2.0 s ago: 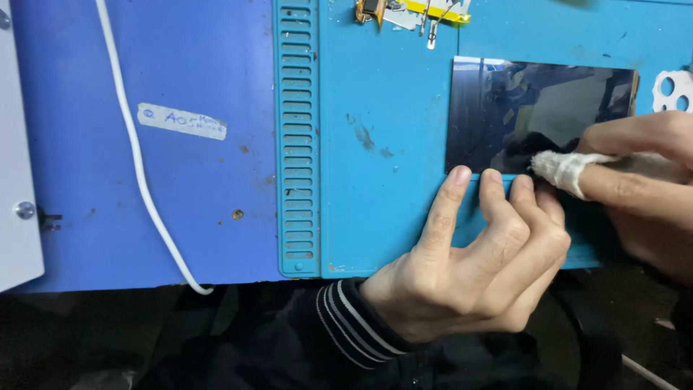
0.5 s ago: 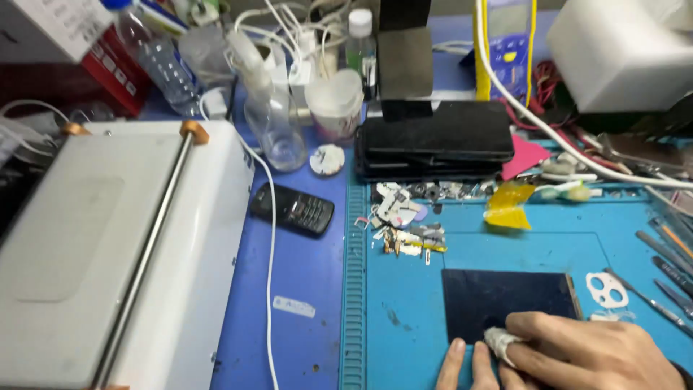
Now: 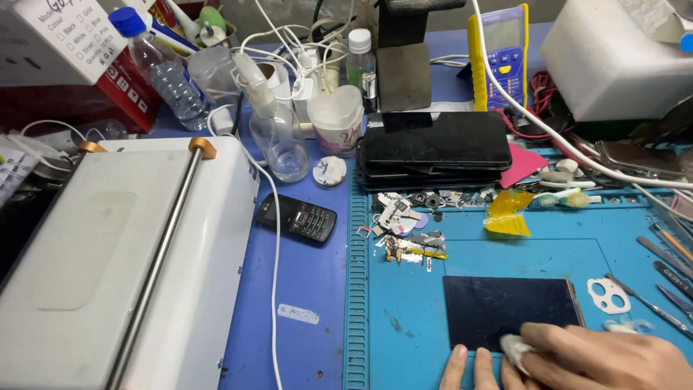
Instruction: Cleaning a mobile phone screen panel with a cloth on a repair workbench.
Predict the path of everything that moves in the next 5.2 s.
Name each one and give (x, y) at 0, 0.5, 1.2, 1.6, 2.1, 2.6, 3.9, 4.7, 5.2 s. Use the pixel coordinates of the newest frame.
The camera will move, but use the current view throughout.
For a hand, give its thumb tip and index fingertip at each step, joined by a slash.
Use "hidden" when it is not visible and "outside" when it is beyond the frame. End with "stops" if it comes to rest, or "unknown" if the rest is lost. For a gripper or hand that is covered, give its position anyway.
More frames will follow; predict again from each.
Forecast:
white cleaning cloth: (516, 350) (538, 368) (514, 349) (538, 377) (521, 377) (524, 367) (537, 371) (554, 374) (540, 374)
right hand: (546, 370)/(527, 363) (585, 383)/(544, 377) (550, 377)/(519, 352) outside/(542, 380) outside/(530, 382) outside/(526, 369) outside/(536, 378) outside outside/(530, 381)

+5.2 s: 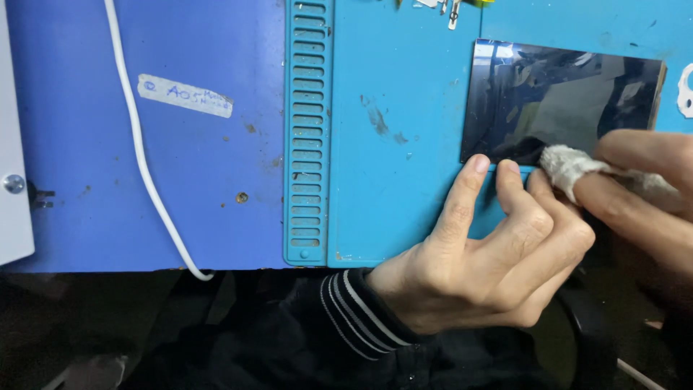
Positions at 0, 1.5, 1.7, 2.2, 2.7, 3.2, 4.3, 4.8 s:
white cleaning cloth: (570, 168) (574, 162) (563, 145) (559, 149) (558, 146) (553, 149) (557, 157) (546, 147)
right hand: (575, 223)/(551, 177) (608, 210)/(578, 174) (570, 185)/(550, 148) (570, 165)/(568, 190) (567, 169)/(572, 154) (561, 177)/(542, 159) (550, 167)/(569, 203) (557, 171)/(542, 149)

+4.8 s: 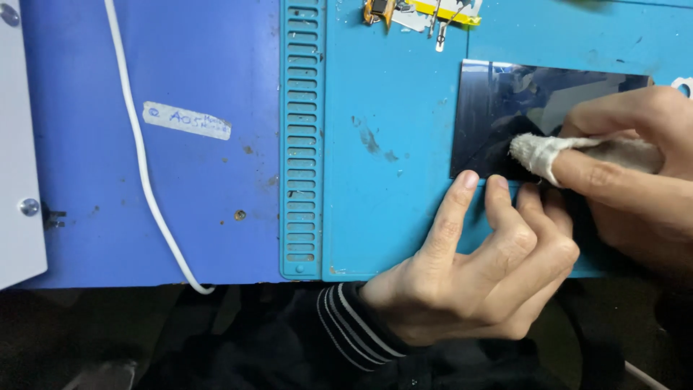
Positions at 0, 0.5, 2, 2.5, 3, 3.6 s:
white cleaning cloth: (539, 154) (532, 160) (536, 177) (519, 171) (528, 168) (542, 173)
left hand: (546, 201)/(540, 194) (540, 209)/(539, 196) (544, 211)/(530, 201) (545, 216)/(522, 211) (540, 209)/(521, 206) (542, 206)/(524, 200)
right hand: (551, 177)/(536, 156) (537, 186)/(535, 169) (570, 200)/(534, 184) (549, 194)/(520, 179) (549, 193)/(523, 172) (570, 225)/(520, 199)

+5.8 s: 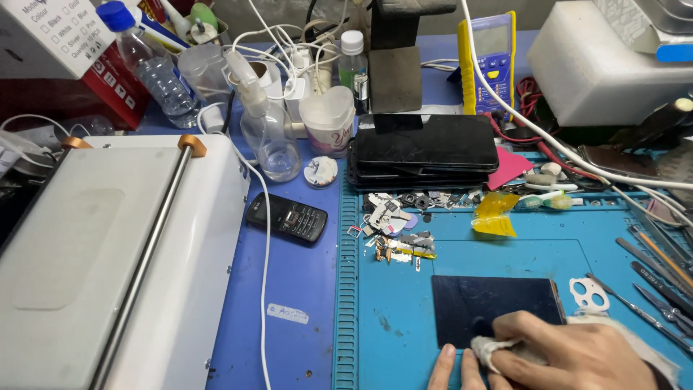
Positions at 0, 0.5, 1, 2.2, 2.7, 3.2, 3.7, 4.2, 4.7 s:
white cleaning cloth: (489, 350) (513, 355) (513, 361) (507, 356) (521, 364) (490, 350) (531, 359) (490, 359) (538, 362)
right hand: (510, 363)/(499, 356) (549, 366)/(520, 364) (554, 367)/(515, 365) (546, 368)/(519, 363) (567, 381)/(531, 373) (514, 368)/(494, 355) (577, 379)/(535, 370) (516, 382)/(502, 369) (586, 383)/(538, 373)

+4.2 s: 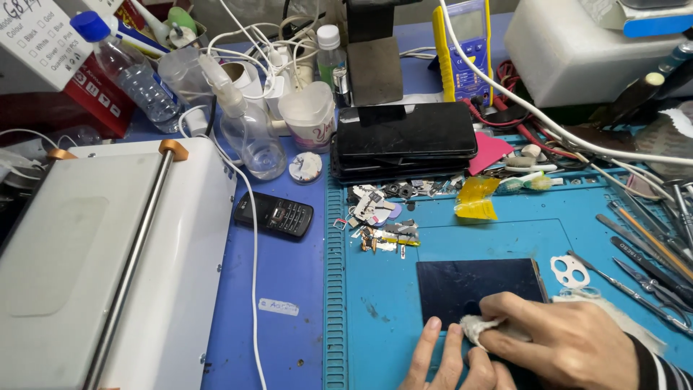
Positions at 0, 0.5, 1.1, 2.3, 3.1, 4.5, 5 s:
white cleaning cloth: (479, 328) (527, 330) (507, 326) (481, 319) (499, 337) (548, 354) (532, 353)
left hand: (483, 335)/(498, 345) (490, 349)/(495, 351) (489, 352)/(495, 353) (486, 347)/(492, 351) (488, 349)/(495, 353) (483, 363)/(481, 365) (479, 359)/(478, 362)
right hand: (504, 349)/(490, 338) (574, 347)/(527, 341) (547, 344)/(515, 329) (511, 341)/(482, 319) (537, 345)/(513, 345) (557, 370)/(571, 376) (550, 377)/(557, 368)

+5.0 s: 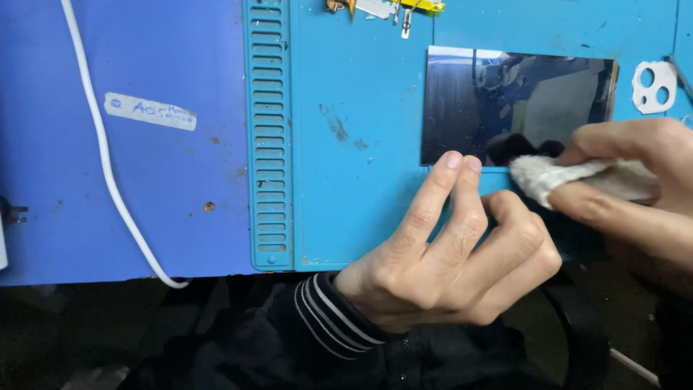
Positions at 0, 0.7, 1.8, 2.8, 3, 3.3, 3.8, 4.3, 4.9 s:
white cleaning cloth: (542, 178) (565, 165) (541, 151) (536, 145) (536, 149) (538, 143) (538, 149) (535, 149) (544, 167)
left hand: (520, 197)/(517, 201) (519, 193)/(506, 207) (521, 198)/(501, 204) (511, 193)/(500, 203) (513, 192)/(501, 203) (515, 194)/(502, 204) (516, 197)/(505, 205) (516, 199)/(507, 203) (519, 200)/(504, 209)
right hand: (562, 207)/(566, 195) (577, 190)/(580, 191) (545, 177)/(562, 176) (560, 173)/(554, 164) (543, 192)/(545, 162) (551, 166)/(558, 160) (543, 172)/(563, 181) (543, 173)/(562, 180) (552, 187)/(564, 203)

